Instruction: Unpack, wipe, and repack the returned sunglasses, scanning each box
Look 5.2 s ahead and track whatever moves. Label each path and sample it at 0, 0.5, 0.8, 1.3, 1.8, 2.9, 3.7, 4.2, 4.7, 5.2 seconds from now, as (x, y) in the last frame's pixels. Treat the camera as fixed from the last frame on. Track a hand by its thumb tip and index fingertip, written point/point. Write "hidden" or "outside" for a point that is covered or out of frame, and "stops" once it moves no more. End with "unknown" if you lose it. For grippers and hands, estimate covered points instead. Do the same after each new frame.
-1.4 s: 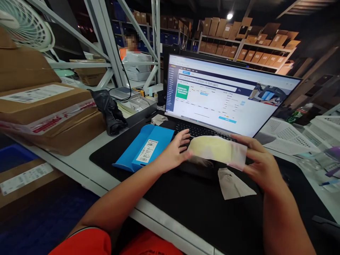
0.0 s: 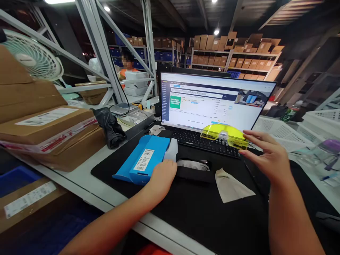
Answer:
yellow-tinted sunglasses: (224, 135) (208, 149) (209, 153) (202, 148) (201, 147) (201, 143) (210, 146) (213, 151) (212, 150) (210, 152)
pale cleaning cloth: (231, 187) (231, 187) (231, 187) (230, 186) (227, 185) (244, 163) (220, 153) (224, 157) stops
left hand: (168, 168)/(175, 171) (191, 164)/(194, 143) (201, 154)/(205, 140) (195, 147)/(200, 140) (194, 147)/(199, 139) (192, 144)/(196, 137) (200, 150)/(201, 142) (204, 155)/(209, 144) stops
right hand: (240, 148)/(241, 134) (225, 158)/(222, 142) (224, 163)/(222, 144) (231, 178)/(219, 169) (223, 172)/(221, 172) (254, 153)/(258, 158) (208, 158)/(208, 155) (224, 150)/(226, 154) (222, 147)/(223, 152) (222, 147)/(222, 151)

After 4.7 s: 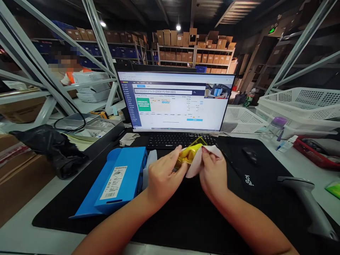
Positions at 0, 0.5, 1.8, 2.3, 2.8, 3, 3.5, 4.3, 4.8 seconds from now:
yellow-tinted sunglasses: (189, 154) (188, 156) (179, 168) (183, 172) (189, 176) (189, 177) (188, 177) (178, 169) (181, 173)
pale cleaning cloth: (201, 159) (201, 158) (190, 178) (189, 173) (193, 180) (194, 183) (212, 182) (205, 163) (193, 178)
left hand: (182, 160)/(185, 147) (182, 160)/(186, 148) (178, 169)/(183, 166) (181, 171)/(185, 168) (183, 170)/(187, 166) (184, 170)/(186, 170) (177, 168)/(183, 164) (170, 162)/(175, 157) (181, 170)/(185, 169)
right hand: (198, 150)/(200, 153) (198, 149)/(199, 151) (182, 172)/(195, 177) (182, 172)/(198, 178) unknown

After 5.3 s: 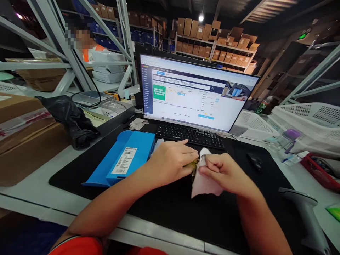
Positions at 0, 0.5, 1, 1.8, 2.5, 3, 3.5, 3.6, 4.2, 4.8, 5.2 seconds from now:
yellow-tinted sunglasses: (194, 167) (196, 164) (194, 160) (192, 145) (197, 144) (194, 162) (190, 163) (190, 165) (189, 164) (190, 170) (207, 132)
pale cleaning cloth: (205, 177) (210, 174) (212, 167) (204, 148) (204, 151) (207, 156) (202, 174) (203, 175) (198, 169) (203, 171) (210, 153)
left hand: (192, 162)/(198, 162) (191, 156)/(197, 153) (189, 156)/(196, 152) (189, 147)/(189, 139) (190, 147)/(191, 140) (189, 158)/(192, 156) (187, 158)/(193, 157) (185, 157)/(193, 155) (188, 157)/(191, 158) (189, 161)/(188, 162) (183, 145)/(190, 135)
right hand: (200, 170)/(220, 172) (211, 178)/(234, 175) (215, 171)/(237, 171) (197, 152)/(206, 163) (201, 152)/(208, 165) (205, 164)/(222, 163) (197, 177)/(218, 171) (205, 180)/(226, 173) (196, 172)/(216, 172) (199, 172)/(219, 173) (212, 145)/(225, 155)

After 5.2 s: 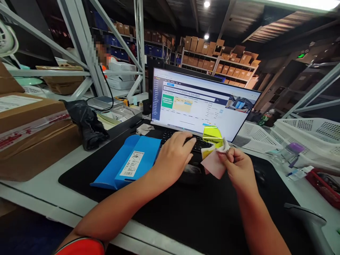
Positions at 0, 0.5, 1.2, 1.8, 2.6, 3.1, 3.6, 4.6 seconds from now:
yellow-tinted sunglasses: (212, 140) (208, 146) (216, 153) (213, 156) (213, 153) (215, 162) (210, 156) (201, 144)
pale cleaning cloth: (215, 161) (206, 168) (224, 163) (222, 163) (219, 161) (228, 162) (202, 185) (203, 160)
left hand: (190, 152)/(197, 142) (198, 167)/(204, 154) (198, 169)/(209, 163) (209, 171)/(214, 161) (206, 169)/(207, 166) (208, 173)/(209, 171) unknown
right hand: (217, 153)/(230, 164) (203, 163)/(218, 176) (226, 153)/(243, 163) (226, 151)/(235, 167) (224, 153)/(230, 171) (233, 152)/(244, 166) (204, 181)/(214, 185) (199, 162)/(211, 176)

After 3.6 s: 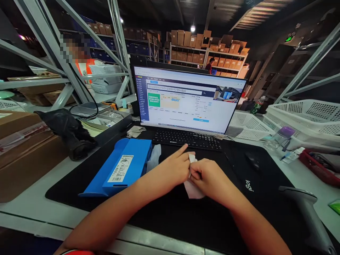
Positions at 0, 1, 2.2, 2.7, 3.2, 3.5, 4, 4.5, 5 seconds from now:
yellow-tinted sunglasses: (198, 151) (188, 140) (201, 157) (199, 163) (198, 168) (196, 155) (195, 145) (191, 142) (197, 144)
pale cleaning cloth: (192, 181) (191, 156) (214, 152) (191, 179) (210, 166) (222, 149) (216, 147) (205, 159) (195, 158)
right hand: (195, 176)/(204, 180) (186, 158)/(200, 171) (215, 143)/(230, 155) (191, 176)/(206, 177) (212, 172)/(228, 167) (224, 144)/(237, 148) (217, 149)/(215, 134) (197, 161)/(202, 140) (194, 152)/(207, 133)

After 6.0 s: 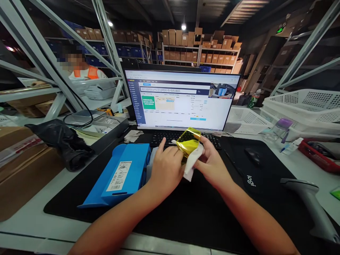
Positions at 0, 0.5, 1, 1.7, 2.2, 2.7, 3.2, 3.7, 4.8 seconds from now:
yellow-tinted sunglasses: (188, 143) (198, 153) (195, 149) (191, 143) (197, 147) (205, 155) (189, 141) (186, 161) (180, 153)
pale cleaning cloth: (192, 160) (211, 152) (197, 182) (215, 141) (193, 159) (212, 144) (190, 160) (192, 174) (190, 149)
left hand: (188, 158)/(185, 158) (190, 163)/(193, 158) (189, 179)/(197, 180) (184, 158)/(183, 151) (192, 160)/(193, 155) (198, 166)/(198, 161) (189, 165)/(188, 149) (181, 160)/(193, 146) (172, 151)/(173, 148)
right hand: (186, 160)/(193, 136) (207, 143)/(210, 130) (194, 179)/(186, 159) (211, 138)/(213, 132) (191, 154)/(201, 142) (217, 131)/(215, 129) (185, 154)/(193, 139) (187, 172)/(189, 138) (189, 158)/(187, 138)

